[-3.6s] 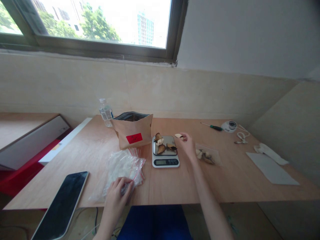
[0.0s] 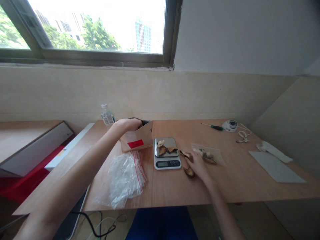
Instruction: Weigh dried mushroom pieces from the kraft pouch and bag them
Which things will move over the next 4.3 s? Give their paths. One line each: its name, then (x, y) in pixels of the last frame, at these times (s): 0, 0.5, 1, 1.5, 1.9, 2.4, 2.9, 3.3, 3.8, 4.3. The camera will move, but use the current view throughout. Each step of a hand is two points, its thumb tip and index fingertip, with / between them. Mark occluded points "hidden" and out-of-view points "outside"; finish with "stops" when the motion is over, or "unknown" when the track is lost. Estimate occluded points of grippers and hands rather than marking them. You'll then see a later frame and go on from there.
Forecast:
pale dried mushroom slice: (187, 155) (175, 137) (171, 142) stops
dark dried mushroom piece: hidden (136, 111) (158, 145) (167, 173) (179, 157) (169, 153) stops
clear zip bag with red seal: (123, 179) (123, 179) (123, 179) (123, 179) (126, 175) (126, 175) (126, 175) (125, 174) (138, 175) (126, 176)
left hand: (141, 126)/(142, 128) (130, 109)/(138, 111) (154, 143)/(162, 142) (160, 174)/(167, 166) (132, 178)/(133, 174) (137, 183)/(135, 181) (135, 178)/(136, 182) (139, 176)/(137, 181) (148, 176)/(152, 177) (133, 172)/(135, 179)
right hand: (187, 158)/(184, 154) (177, 138)/(174, 136) (184, 149)/(180, 147) (169, 175)/(172, 170) (180, 159)/(181, 158) (173, 154)/(168, 154) (153, 183)/(147, 185) (154, 182)/(149, 185) (150, 176)/(146, 175) (163, 166)/(157, 167)

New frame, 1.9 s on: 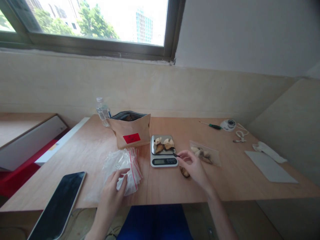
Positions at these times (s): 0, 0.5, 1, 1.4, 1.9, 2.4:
dark dried mushroom piece: (176, 155) (166, 150) stops
clear zip bag with red seal: (120, 173) (120, 172) (121, 173) (119, 172) (132, 175) (120, 175)
left hand: (127, 176)/(129, 171) (132, 180)/(130, 178) (131, 176)/(131, 179) (134, 173)/(133, 178) (143, 174)/(148, 175) (128, 170)/(130, 176)
right hand: (177, 157)/(178, 157) (170, 152)/(165, 151) (149, 181)/(142, 183) (150, 180)/(145, 182) (146, 174)/(142, 173) (159, 164)/(154, 165)

